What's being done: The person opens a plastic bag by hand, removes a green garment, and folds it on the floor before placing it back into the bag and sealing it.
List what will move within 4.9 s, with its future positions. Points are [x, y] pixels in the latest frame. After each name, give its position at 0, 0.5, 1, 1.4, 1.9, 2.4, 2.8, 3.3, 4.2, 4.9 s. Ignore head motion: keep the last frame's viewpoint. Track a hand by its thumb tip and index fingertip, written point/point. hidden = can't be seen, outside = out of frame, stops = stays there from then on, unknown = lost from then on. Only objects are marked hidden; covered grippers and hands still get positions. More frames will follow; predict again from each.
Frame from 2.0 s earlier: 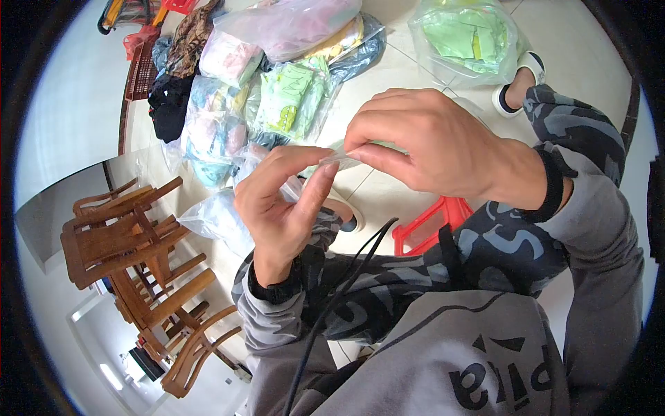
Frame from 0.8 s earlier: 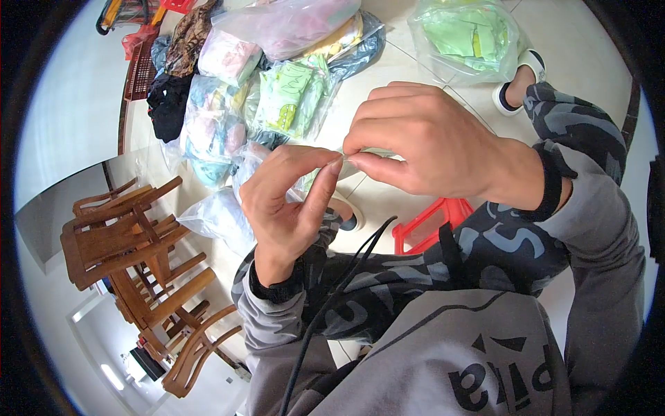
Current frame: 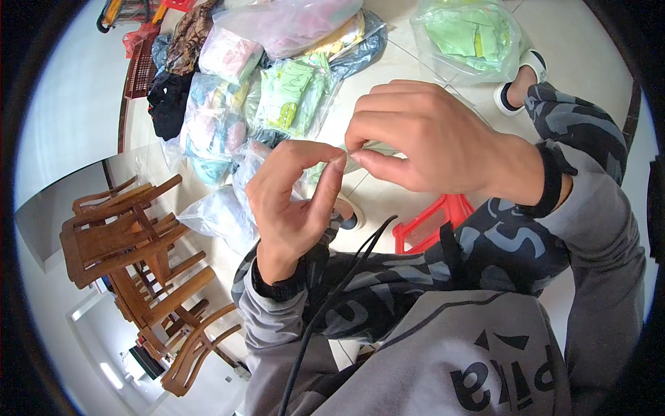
clear zip bag with green garment: [348, 164] [346, 161] [343, 164] [343, 178] [318, 231] [289, 242] [287, 219] [289, 190] [285, 195] [299, 194]
left hand: [335, 160]/[331, 154] [328, 156]/[324, 150] [319, 157]/[311, 148] [313, 170]/[309, 160] [275, 222]/[272, 205] [257, 235]/[255, 230] [273, 230]/[271, 225] [283, 212]/[279, 207] [274, 204]/[271, 198] [290, 207]/[286, 200]
right hand: [369, 157]/[367, 145] [360, 153]/[362, 138] [359, 145]/[356, 136] [349, 152]/[349, 140] [303, 190]/[306, 175] [274, 223]/[273, 213] [300, 211]/[292, 203] [322, 195]/[309, 182] [299, 200]/[286, 194] [314, 192]/[310, 185]

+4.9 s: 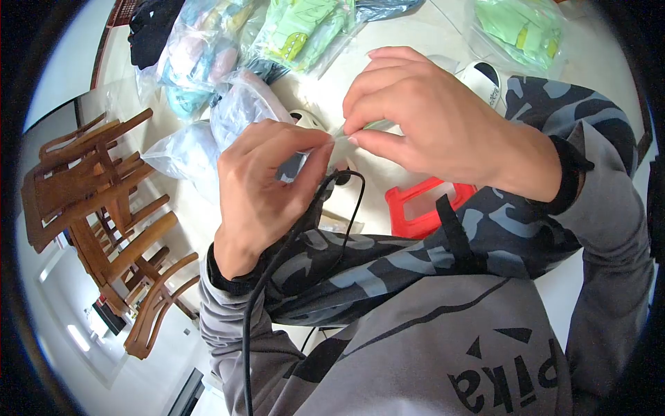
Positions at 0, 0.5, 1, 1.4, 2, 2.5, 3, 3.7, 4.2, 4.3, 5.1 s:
clear zip bag with green garment: [341, 135] [336, 132] [333, 126] [334, 137] [329, 128] [331, 129] [337, 137] [328, 133] [335, 129] [341, 131] [346, 156]
left hand: [319, 152]/[319, 140] [315, 148]/[315, 138] [316, 152]/[318, 139] [320, 149]/[320, 138] [319, 143]/[310, 137] [315, 144]/[313, 131] [319, 146]/[321, 137] [300, 138]/[300, 131] [316, 130]/[318, 116] [321, 124]/[318, 110] [299, 120]/[292, 110]
right hand: [365, 137]/[361, 126] [364, 137]/[354, 121] [363, 142]/[355, 126] [361, 138]/[358, 126] [355, 134]/[357, 119] [359, 136]/[356, 120] [358, 139]/[356, 125] [355, 129]/[354, 113] [355, 120]/[358, 107] [354, 112]/[355, 102] [362, 97]/[358, 77]

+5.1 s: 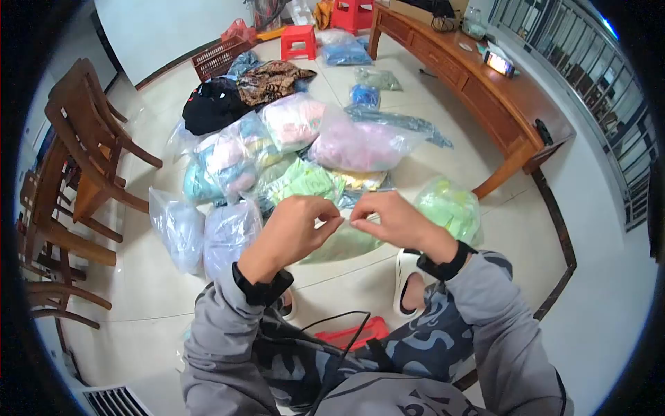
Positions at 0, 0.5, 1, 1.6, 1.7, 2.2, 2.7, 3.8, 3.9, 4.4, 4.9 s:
clear zip bag with green garment: [343, 243] [348, 221] [346, 206] [348, 200] [350, 201] [344, 208] [340, 211] [340, 210] [341, 210] [345, 214] [347, 213]
left hand: [339, 221]/[335, 219] [333, 214]/[332, 211] [335, 206]/[334, 198] [335, 202]/[338, 191] [336, 207]/[340, 196] [333, 208]/[338, 198] [329, 210]/[330, 201] [331, 215]/[332, 209] [332, 215]/[332, 209] [338, 219]/[339, 214] [336, 215]/[338, 210]
right hand: [355, 225]/[355, 220] [347, 211]/[346, 207] [349, 203]/[348, 197] [356, 201]/[356, 195] [357, 201]/[358, 194] [351, 206]/[353, 199] [351, 208]/[355, 201] [356, 215]/[358, 206] [357, 216]/[360, 208] [357, 223]/[365, 218] [360, 218]/[364, 209]

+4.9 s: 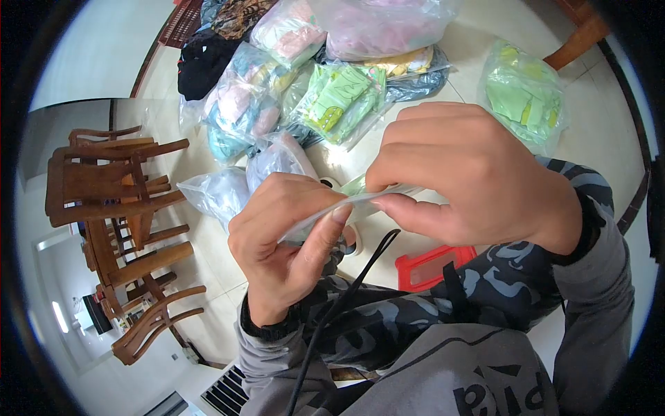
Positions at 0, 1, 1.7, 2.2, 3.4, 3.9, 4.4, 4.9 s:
clear zip bag with green garment: [361, 199] [361, 204] [359, 207] [352, 205] [375, 216] [374, 211] [375, 209] [381, 208]
left hand: [343, 206]/[342, 199] [346, 212]/[346, 199] [346, 212]/[340, 201] [323, 199]/[322, 191] [353, 210]/[355, 201] [355, 212]/[357, 205] [358, 211]/[362, 206] [361, 213]/[363, 210]

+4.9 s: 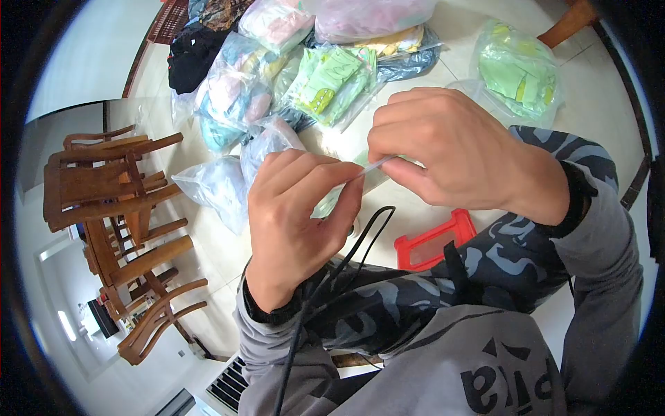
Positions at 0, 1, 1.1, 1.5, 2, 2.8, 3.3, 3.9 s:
left hand: [349, 182]/[350, 177] [338, 177]/[337, 167] [339, 177]/[338, 167] [344, 180]/[341, 175] [348, 183]/[343, 178] [350, 182]/[349, 177] [337, 180]/[336, 170] [338, 180]/[335, 169]
right hand: [391, 165]/[389, 154] [384, 164]/[371, 152] [383, 162]/[371, 152] [384, 166]/[375, 156] [378, 166]/[370, 160] [376, 171]/[370, 164] [377, 161]/[374, 151] [381, 156]/[376, 146]

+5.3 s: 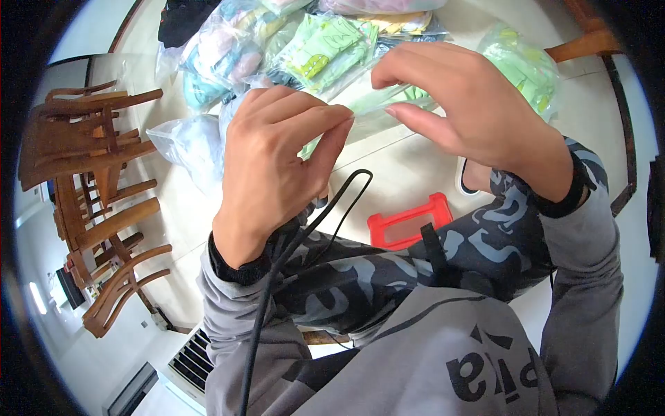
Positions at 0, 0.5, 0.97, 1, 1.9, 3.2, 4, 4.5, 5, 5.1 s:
clear zip bag with green garment: [369, 116] [370, 126] [369, 135] [368, 135] [374, 140] [375, 144] [364, 140] [362, 113] [365, 109] [374, 109]
left hand: [336, 125]/[340, 113] [338, 131]/[344, 118] [346, 131]/[349, 119] [346, 132]/[350, 120] [352, 136]/[355, 125] [356, 141]/[359, 131] [331, 135]/[329, 127] [291, 126]/[283, 123] [333, 106]/[330, 72] [349, 119]/[352, 96]
right hand: [398, 112]/[392, 88] [394, 120]/[396, 104] [388, 123]/[390, 110] [388, 123]/[390, 111] [392, 126]/[394, 116] [387, 136]/[384, 122] [387, 118]/[387, 105] [402, 74]/[408, 64] [396, 92]/[403, 84] [389, 100]/[394, 91]

